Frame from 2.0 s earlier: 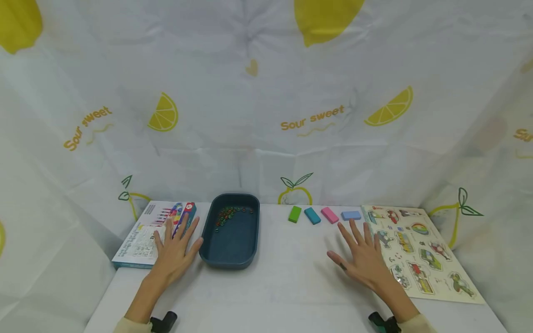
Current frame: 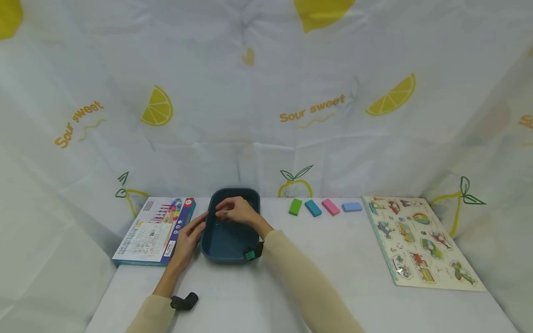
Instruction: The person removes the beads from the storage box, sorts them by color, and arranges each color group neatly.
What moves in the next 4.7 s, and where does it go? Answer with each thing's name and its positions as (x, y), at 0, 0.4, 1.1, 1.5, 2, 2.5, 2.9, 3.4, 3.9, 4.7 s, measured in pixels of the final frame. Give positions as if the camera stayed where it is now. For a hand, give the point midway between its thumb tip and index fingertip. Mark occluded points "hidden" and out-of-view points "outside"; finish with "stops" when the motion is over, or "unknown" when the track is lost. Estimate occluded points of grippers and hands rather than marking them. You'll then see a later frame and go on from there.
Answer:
green glass bead: hidden hidden hidden (233, 213) (279, 227) stops
right hand: (221, 214) (221, 225) (221, 227) (239, 213) (285, 227) (283, 229) (283, 223) (241, 204) (227, 220) (228, 216)

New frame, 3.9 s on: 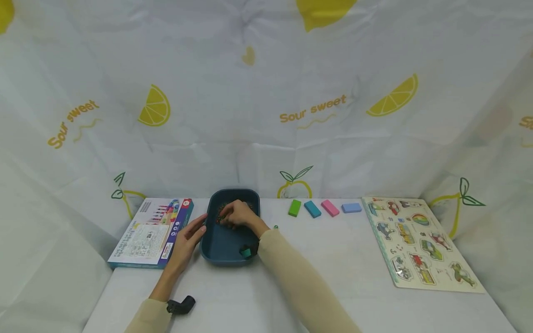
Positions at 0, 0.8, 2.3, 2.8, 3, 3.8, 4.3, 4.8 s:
green glass bead: hidden (222, 218) (281, 227) stops
green glass bead: hidden hidden hidden hidden hidden hidden (225, 216) (243, 208)
right hand: (226, 221) (227, 217) (287, 228) (258, 204) (241, 201) (230, 218) (230, 216) (249, 209)

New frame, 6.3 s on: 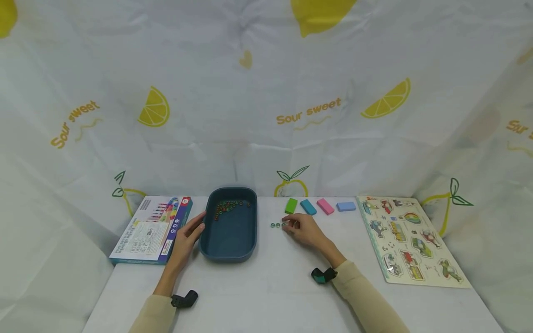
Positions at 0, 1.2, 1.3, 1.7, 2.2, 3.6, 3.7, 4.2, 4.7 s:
red glass bead: hidden hidden hidden (217, 212) (261, 227) hidden hidden (273, 234) (273, 234)
right hand: (289, 225) (221, 220) (221, 220) (222, 212) (265, 229) (235, 203) (230, 205) (222, 215) (221, 211)

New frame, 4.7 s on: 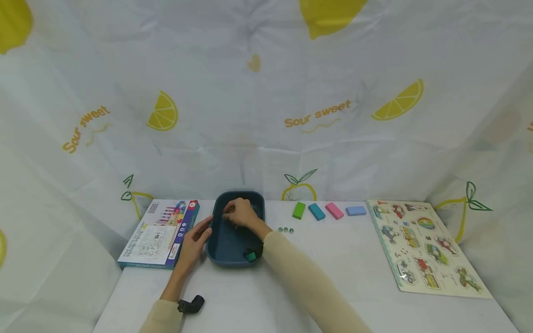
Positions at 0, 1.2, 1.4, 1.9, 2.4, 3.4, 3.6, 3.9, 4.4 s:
red glass bead: (224, 216) (286, 238) stops
right hand: (228, 215) (293, 241) (291, 234) (237, 220) (230, 235) (226, 253) (226, 257) stops

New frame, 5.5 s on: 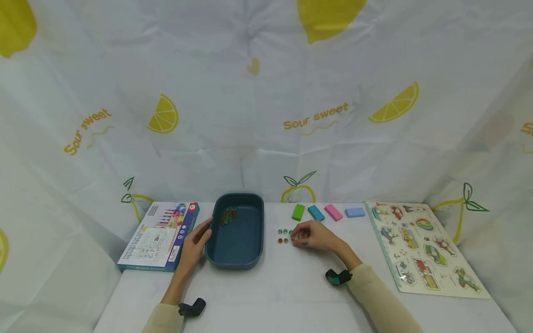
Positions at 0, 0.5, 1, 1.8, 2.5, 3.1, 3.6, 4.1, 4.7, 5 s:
green glass bead: hidden hidden hidden hidden (223, 260) (243, 224) (295, 226) (297, 232) stops
right hand: (299, 243) (287, 227) (232, 232) (228, 261) (231, 263) (249, 227) (300, 229) (303, 236) (271, 211) (241, 208)

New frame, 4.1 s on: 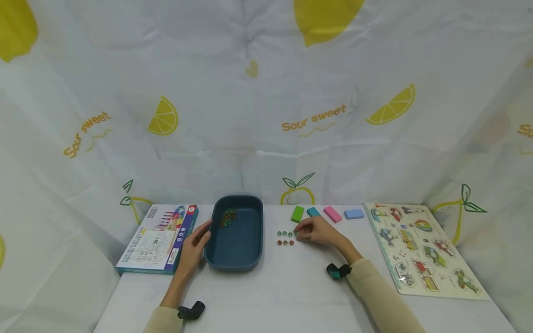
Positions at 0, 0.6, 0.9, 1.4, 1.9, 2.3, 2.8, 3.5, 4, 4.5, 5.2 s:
green glass bead: hidden hidden hidden hidden (229, 221) (231, 211) (290, 221) (302, 235) stops
right hand: (302, 237) (270, 212) (240, 210) (235, 223) (234, 225) (237, 212) (295, 224) (309, 238) (280, 215) (233, 216) (230, 227)

